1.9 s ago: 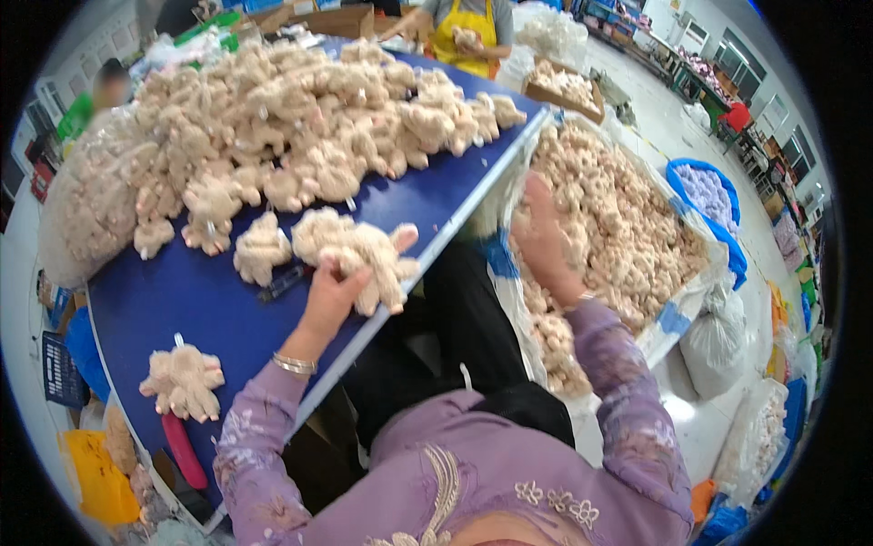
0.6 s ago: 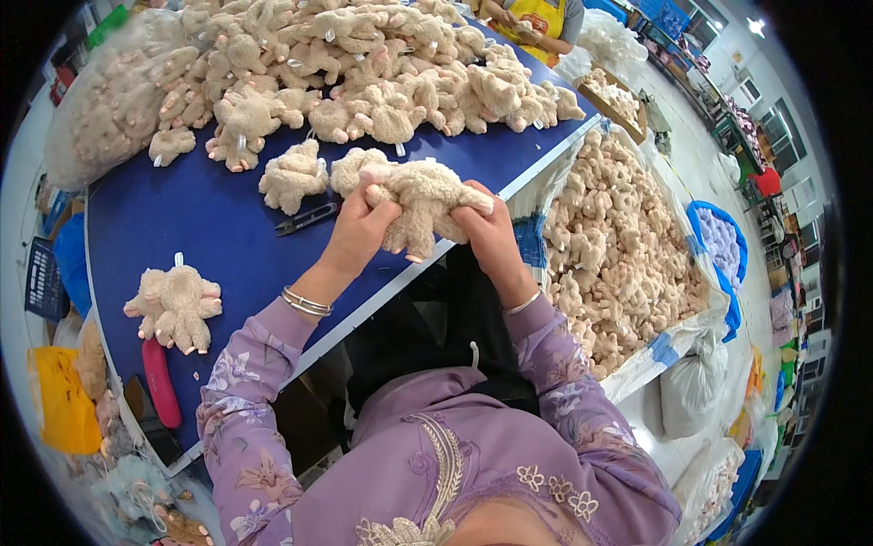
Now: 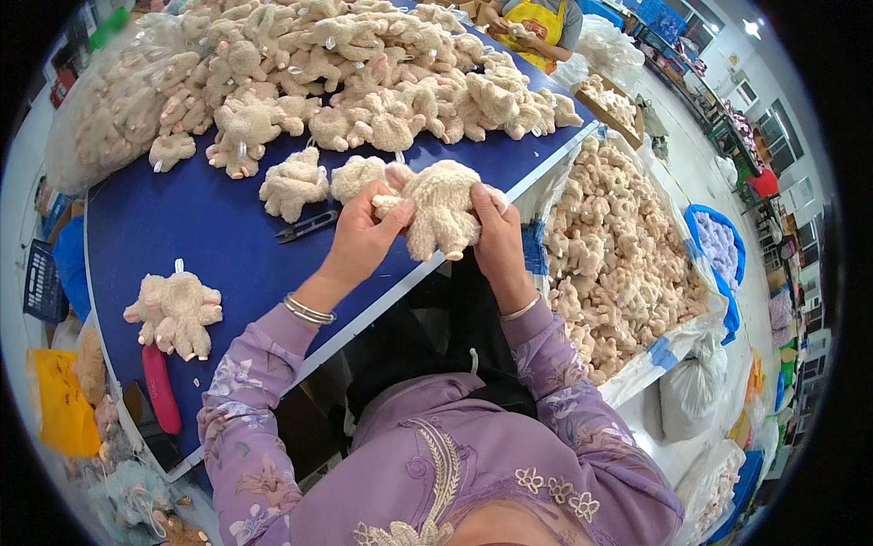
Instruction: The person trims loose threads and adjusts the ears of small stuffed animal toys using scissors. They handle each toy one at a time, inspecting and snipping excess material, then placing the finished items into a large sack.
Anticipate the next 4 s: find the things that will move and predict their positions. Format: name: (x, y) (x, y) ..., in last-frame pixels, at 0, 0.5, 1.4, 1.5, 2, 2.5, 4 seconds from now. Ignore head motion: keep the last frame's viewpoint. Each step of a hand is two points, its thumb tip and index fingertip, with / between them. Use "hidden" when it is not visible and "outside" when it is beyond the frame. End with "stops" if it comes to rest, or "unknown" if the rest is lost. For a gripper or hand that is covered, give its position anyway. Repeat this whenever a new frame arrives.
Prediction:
cream plush bunny: (441, 206) (439, 233) (418, 210) (419, 203) (433, 195) (428, 177) (359, 162)
left hand: (404, 202)/(397, 209) (393, 194)/(383, 216) (419, 225)/(430, 208) (421, 225)/(435, 219) (417, 218)/(422, 244) (410, 204)/(411, 198) (380, 175)/(378, 168)
right hand: (477, 187)/(461, 196) (475, 197)/(466, 221) (452, 216)/(444, 212) (450, 214)/(448, 211) (479, 196)/(469, 204) (453, 212)/(439, 197) (396, 216)/(394, 225)

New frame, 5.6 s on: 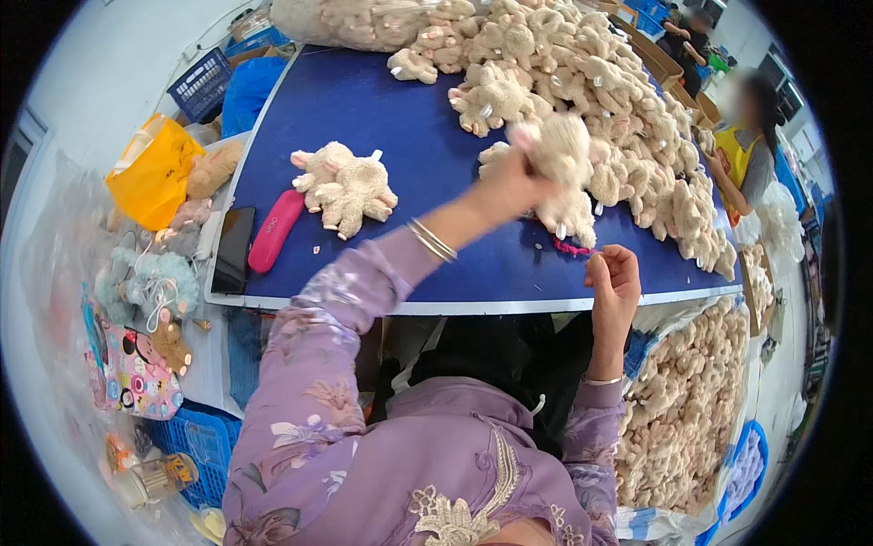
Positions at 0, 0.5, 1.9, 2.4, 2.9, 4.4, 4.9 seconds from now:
cream plush bunny: (559, 154) (290, 127) (342, 147) (326, 117) stops
cream plush bunny: (569, 216) (569, 216) (569, 216) (569, 216) (570, 211) (587, 254) (573, 265)
small stack of cream plush bunnies: (345, 187) (345, 187) (354, 178) (331, 151) (322, 152) stops
left hand: (560, 190)/(557, 160) (289, 143)/(280, 119) (342, 175)/(325, 131) (321, 138)/(310, 93) (354, 123)/(348, 81) (556, 245)/(552, 239) (555, 250)/(551, 261)
right hand: (597, 253)/(602, 254) (591, 271)/(590, 271) (591, 272)/(591, 271) (590, 255)/(593, 252) (570, 233)/(578, 212) (620, 260)/(609, 258) (611, 260)/(603, 257)

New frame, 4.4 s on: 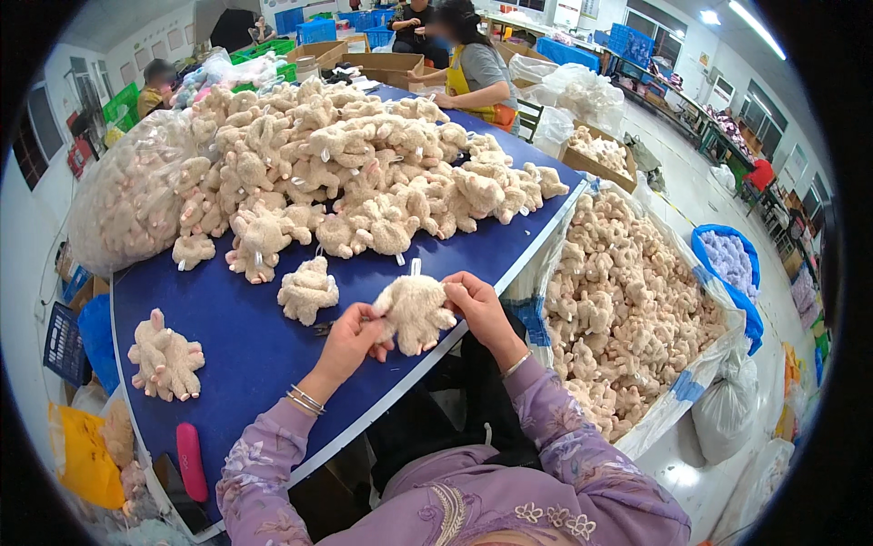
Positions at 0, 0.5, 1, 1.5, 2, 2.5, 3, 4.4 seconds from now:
cream plush bunny: (413, 310) (410, 328) (397, 317) (369, 307) (376, 311) (386, 323) (400, 337) (361, 307)
left hand: (387, 323)/(381, 319) (388, 328)/(394, 336) (396, 334)/(394, 308) (384, 320)/(382, 303) (392, 326)/(391, 310) (408, 346)/(402, 318) (417, 357)/(411, 326) (380, 317)/(383, 314)
right hand: (448, 286)/(440, 291) (441, 293)/(435, 295) (435, 295)/(426, 297) (413, 326)/(413, 308) (419, 324)/(423, 316) (426, 315)/(425, 319) (428, 313)/(419, 314) (405, 344)/(409, 334)

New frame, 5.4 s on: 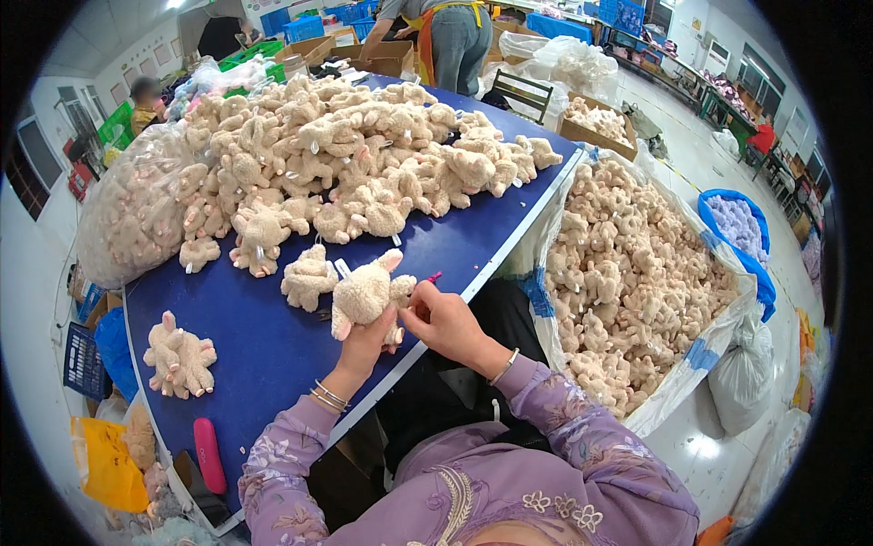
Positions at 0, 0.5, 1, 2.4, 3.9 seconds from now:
cream plush bunny: (368, 293) (367, 295) (346, 283) (369, 293) (425, 292)
left hand: (393, 306)/(398, 306) (388, 304)/(395, 303) (371, 289)/(380, 291) (391, 306)/(395, 304) (393, 317)/(394, 342)
right hand: (408, 314)/(414, 304) (408, 310)/(411, 304) (401, 314)/(405, 309) (411, 333)/(422, 321) (431, 284)/(423, 278)

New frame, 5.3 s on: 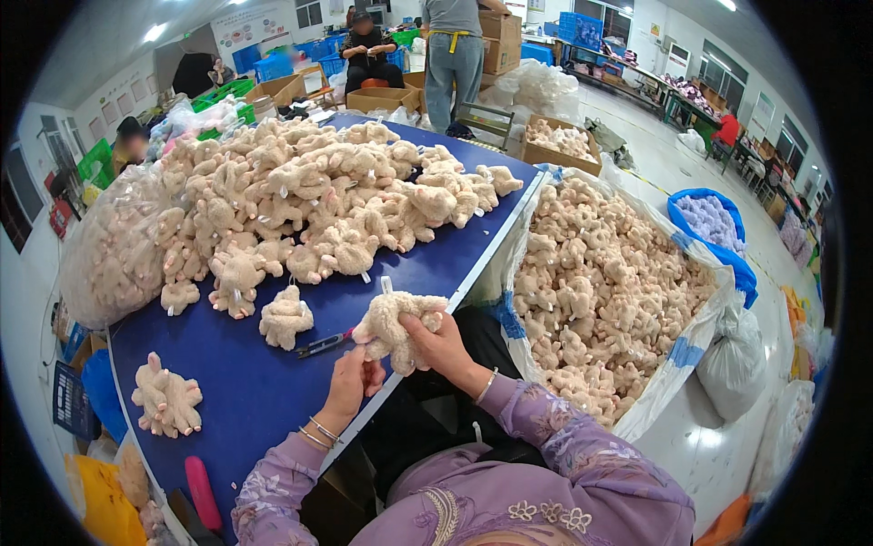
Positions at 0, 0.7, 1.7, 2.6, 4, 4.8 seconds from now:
cream plush bunny: (396, 325) (398, 350) (384, 344) (622, 195) hidden hidden
cream plush bunny: (285, 318) (285, 318) (285, 318) (285, 318) (346, 318) (348, 306)
left hand: (366, 345)/(375, 364) (381, 354)/(387, 351) (370, 355)/(371, 338) (311, 308)/(304, 306) (338, 310)/(347, 307) (354, 323)/(369, 317)
right hand: (403, 319)/(396, 314) (391, 335)/(387, 336) (407, 332)/(398, 332) (513, 238)/(493, 234) (381, 306)/(380, 289) (380, 333)/(377, 320)

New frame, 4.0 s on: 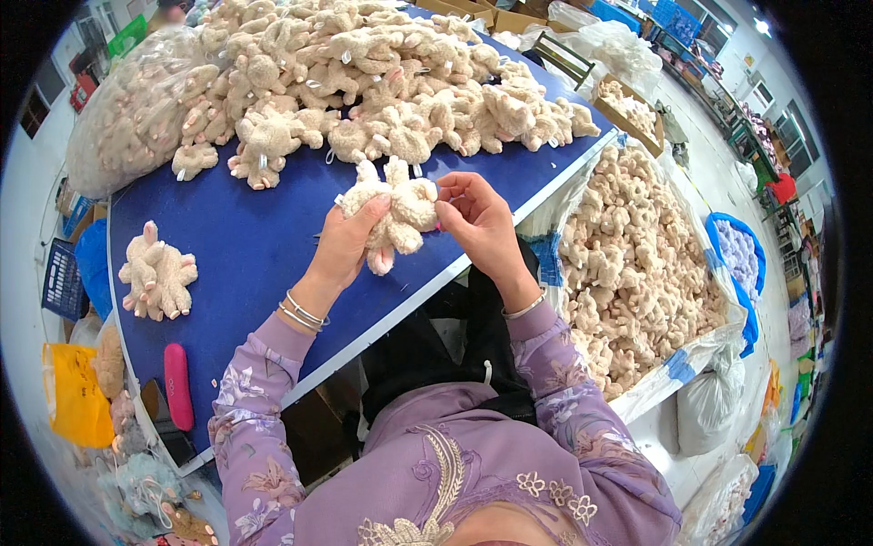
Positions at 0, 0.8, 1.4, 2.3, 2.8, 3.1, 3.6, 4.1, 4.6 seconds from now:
cream plush bunny: (390, 210) (397, 196) (367, 201) (368, 186) (375, 196) (377, 196) (417, 195) (384, 195) (394, 196)
left hand: (386, 199)/(396, 198) (400, 218)/(416, 216) (399, 221)/(392, 198) (371, 185)/(394, 182) (380, 195)/(401, 189) (393, 199)/(404, 192) (393, 212)/(405, 181) (407, 206)/(408, 192) (410, 217)/(413, 202)
right hand: (437, 206)/(440, 187) (430, 237)/(433, 221) (411, 228)/(413, 228) (431, 232)/(438, 222) (426, 226)/(436, 209) (427, 229)/(435, 213) (449, 210)/(432, 215) (425, 231)/(431, 219) (432, 234)/(434, 223)

